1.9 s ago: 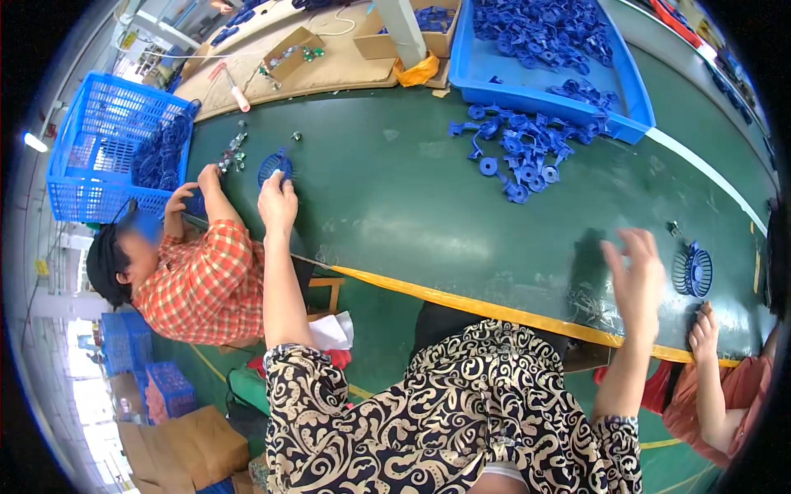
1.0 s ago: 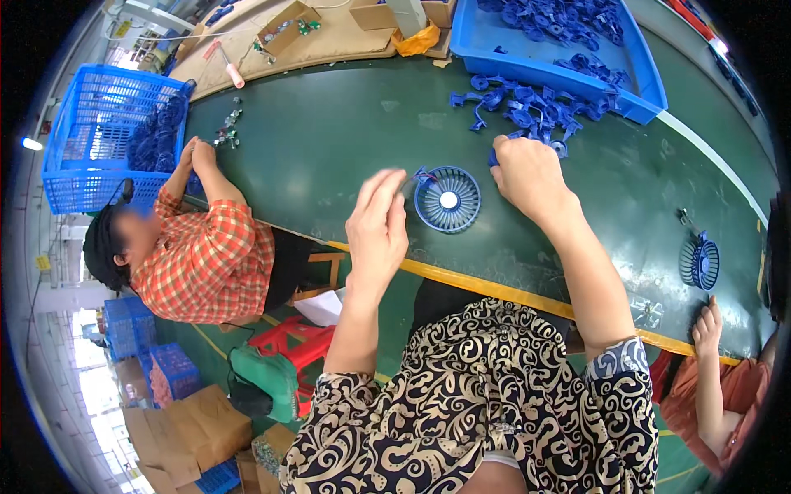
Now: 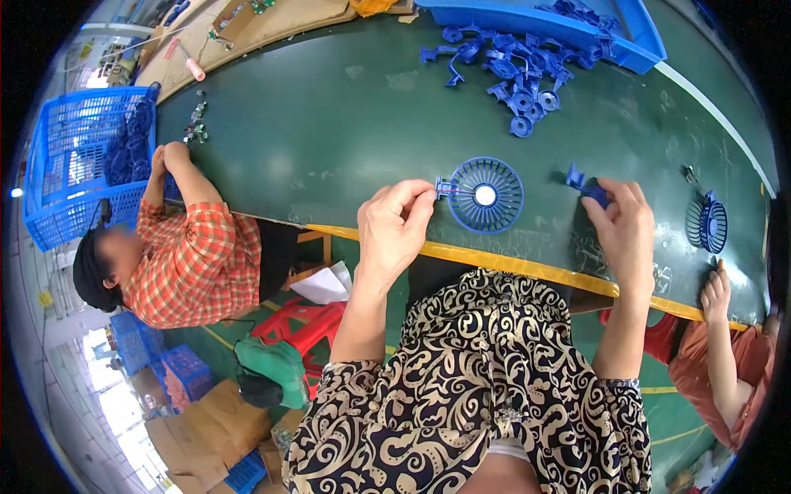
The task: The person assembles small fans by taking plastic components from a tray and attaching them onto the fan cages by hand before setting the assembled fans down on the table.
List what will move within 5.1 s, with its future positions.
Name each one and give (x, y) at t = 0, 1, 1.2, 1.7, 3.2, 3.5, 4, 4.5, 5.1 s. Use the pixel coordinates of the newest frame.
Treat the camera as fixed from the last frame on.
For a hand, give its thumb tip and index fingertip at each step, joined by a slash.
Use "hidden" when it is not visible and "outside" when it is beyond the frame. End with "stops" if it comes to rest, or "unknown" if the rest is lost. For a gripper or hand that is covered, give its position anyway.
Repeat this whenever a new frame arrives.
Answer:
blue round fan cage with motor: (484, 195) (484, 196) (482, 198) (509, 206) hidden hidden hidden hidden hidden
blue plastic motor cover bracket: (588, 188) (473, 198) (469, 196) (471, 207) hidden hidden hidden hidden hidden
left hand: (429, 195)/(428, 190) (452, 186)/(427, 181) (455, 186)/(430, 176) (442, 187)/(425, 159) (484, 171)/(482, 167) (558, 135)/(564, 113) (564, 126)/(571, 127) (571, 132)/(572, 136) (579, 147)/(576, 142)
right hand: (592, 203)/(601, 179) (487, 213)/(495, 201) (484, 212)/(493, 200) (482, 252)/(485, 220) (555, 106)/(564, 106) (598, 94)/(611, 97) (610, 92)/(621, 96) (611, 98)/(619, 94) (610, 98)/(612, 92)

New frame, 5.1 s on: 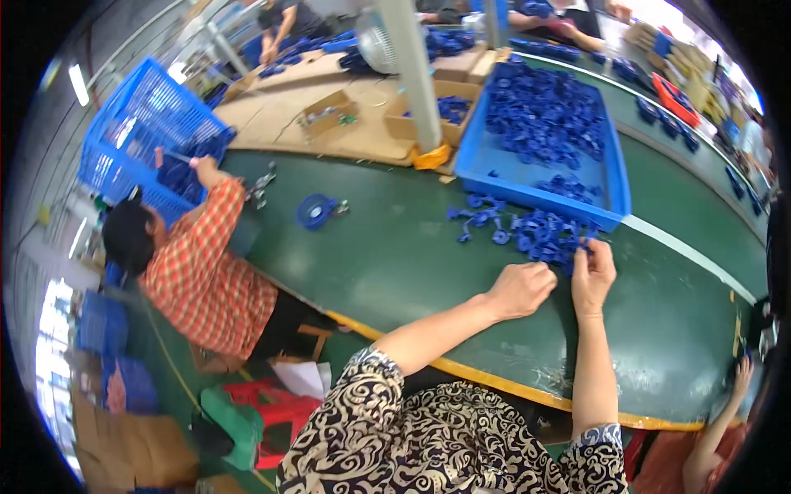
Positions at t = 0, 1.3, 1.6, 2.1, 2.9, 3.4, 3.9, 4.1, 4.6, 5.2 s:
blue round fan cage with motor: (315, 211) (367, 222) (455, 291) (457, 289) (503, 326) (504, 327) (501, 317) stops
blue plastic motor cover bracket: hidden hidden (575, 249) (546, 285) (515, 319) (491, 323) (491, 315) (486, 316) (482, 312) (488, 309)
left hand: (550, 288)/(548, 284) (384, 238)/(368, 239) (441, 318)/(441, 288) (422, 297)/(419, 282) (466, 313)/(467, 310) (467, 313)/(467, 314) (485, 305)/(478, 277) (482, 303)/(475, 274) (480, 305)/(471, 268) (487, 309)/(479, 293)
right hand: (581, 249)/(583, 243) (575, 249)/(577, 243) (569, 250)/(570, 242) (559, 303)/(555, 292) (520, 331)/(530, 311) (499, 341)/(507, 325) (497, 332)/(504, 315) (486, 334)/(499, 310) (479, 332)/(494, 307) (497, 323)/(503, 308)

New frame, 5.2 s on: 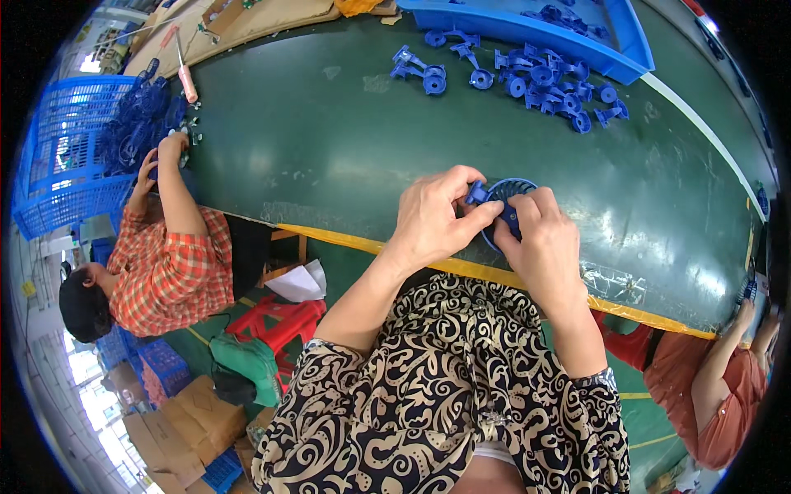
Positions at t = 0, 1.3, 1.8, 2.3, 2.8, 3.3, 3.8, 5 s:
blue round fan cage with motor: (509, 214) (513, 211) (672, 227) (705, 246) hidden hidden hidden hidden
blue plastic motor cover bracket: (494, 205) (501, 205) (678, 219) hidden hidden hidden hidden hidden
blue round fan cage with motor: hidden hidden hidden hidden (208, 158) (208, 158) (208, 158) (470, 204)
left hand: (494, 207)/(479, 184) (485, 173)/(474, 172) (433, 166)/(427, 147) (455, 174)/(458, 169) (455, 163)/(450, 165) (459, 166)/(460, 160) (410, 148)/(408, 141) (434, 221)/(446, 172)
right hand: (507, 221)/(513, 202) (485, 251)/(513, 202) (658, 231)/(677, 224) (619, 131)/(622, 108) (624, 123)/(631, 110) (627, 126)/(633, 113) (621, 126)/(627, 113) (620, 127)/(625, 115)

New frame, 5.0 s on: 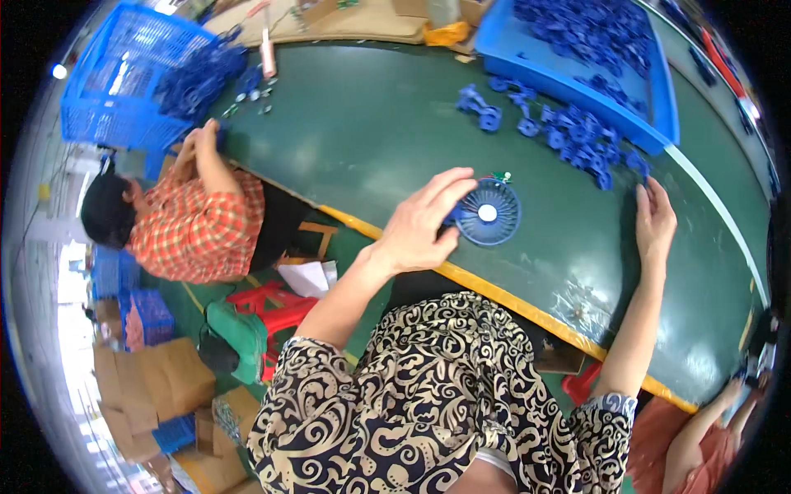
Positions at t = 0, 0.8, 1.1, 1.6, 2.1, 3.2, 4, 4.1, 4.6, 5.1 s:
blue round fan cage with motor: (487, 212) (496, 228) (506, 234) (512, 242) (519, 245) (520, 249) stops
blue plastic motor cover bracket: (644, 177) (644, 177) (644, 177) (638, 202) (643, 206) (532, 221) (520, 234) (518, 234) stops
left hand: (452, 231)/(473, 186) (461, 246)/(495, 189) (475, 254)/(510, 200) (479, 256)/(516, 204) (484, 218)/(502, 203) (470, 242)/(470, 236) (473, 238)/(474, 235) (474, 238)/(473, 237) (499, 246)/(486, 233) (473, 240)/(481, 229)
right hand: (641, 188)/(648, 179) (637, 189)/(644, 180) (637, 189)/(644, 181) (631, 195)/(634, 191) (628, 208)/(636, 195) (522, 250)/(538, 232) (516, 265)/(526, 244) stops

